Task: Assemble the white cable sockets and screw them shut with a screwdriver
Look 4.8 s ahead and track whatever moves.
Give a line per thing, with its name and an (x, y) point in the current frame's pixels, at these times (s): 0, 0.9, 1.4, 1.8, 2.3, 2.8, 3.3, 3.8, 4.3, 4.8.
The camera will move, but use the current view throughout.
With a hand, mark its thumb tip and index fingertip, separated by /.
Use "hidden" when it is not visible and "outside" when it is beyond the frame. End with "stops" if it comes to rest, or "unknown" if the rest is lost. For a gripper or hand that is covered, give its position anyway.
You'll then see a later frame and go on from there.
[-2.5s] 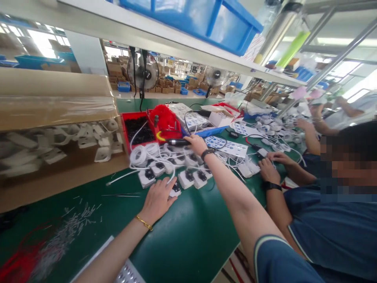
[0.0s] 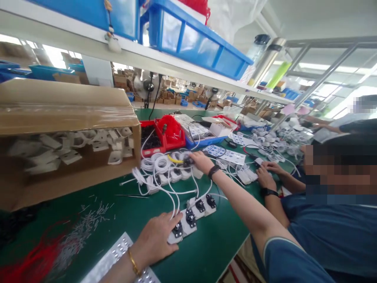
black electric screwdriver: (190, 160) (291, 184) hidden (288, 256) (213, 210) (215, 217) (223, 216) (218, 218) stops
left hand: (175, 248)/(184, 214) (198, 258)/(197, 235) unknown
right hand: (196, 161)/(189, 156) (332, 181)/(321, 181) unknown

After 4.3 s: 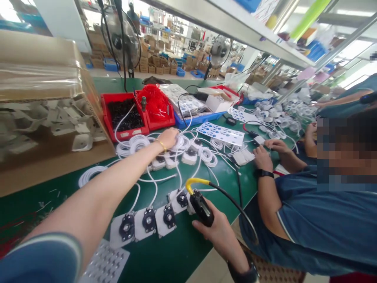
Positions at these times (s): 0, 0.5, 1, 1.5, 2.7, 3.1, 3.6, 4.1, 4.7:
black electric screwdriver: (201, 208) (203, 210) (207, 215) (240, 231) (303, 262) (294, 253) (291, 248) (271, 223) (261, 255)
white socket with coiled cable: (123, 230) (123, 230) (123, 230) (125, 245) hidden hidden hidden (136, 246) (136, 246)
white socket with coiled cable: (166, 219) (166, 219) (172, 224) (165, 232) stops
white socket with coiled cable: (191, 203) (191, 203) (191, 203) (191, 203) (200, 216) stops
left hand: (176, 136)/(179, 134) (179, 197)/(180, 180) (182, 235)/(184, 201) (141, 248)/(141, 219) (203, 216)/(208, 213) (203, 215)/(208, 213) (203, 215)/(207, 213) (202, 218)/(207, 215) (200, 217)/(206, 214)
right hand: (197, 222)/(198, 195) (197, 227)/(198, 195) (199, 235)/(200, 207) (229, 227)/(230, 209) (318, 266)/(294, 239) (326, 267)/(294, 235) (329, 264)/(291, 232) (256, 221)/(267, 209) (284, 271)/(281, 248)

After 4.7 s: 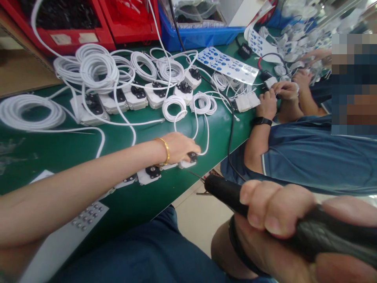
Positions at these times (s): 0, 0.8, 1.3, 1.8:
black electric screwdriver: (295, 224) (280, 220) (277, 214) (285, 222)

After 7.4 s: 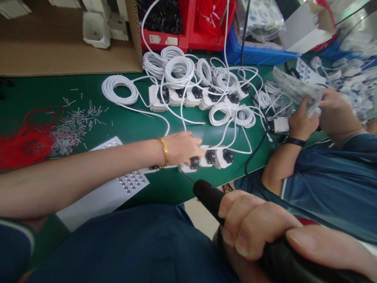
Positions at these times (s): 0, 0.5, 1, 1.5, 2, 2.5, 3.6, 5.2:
left hand: (190, 164)/(197, 159) (190, 163)/(196, 158) (175, 158)/(185, 147) (172, 162)/(178, 153) (173, 163)/(175, 153) (173, 163)/(174, 153) (156, 166)/(164, 139) (150, 170)/(156, 158)

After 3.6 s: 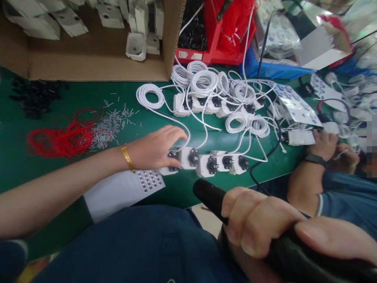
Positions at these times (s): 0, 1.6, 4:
left hand: (183, 165)/(191, 141) (174, 169)/(179, 159) (249, 180)/(254, 175)

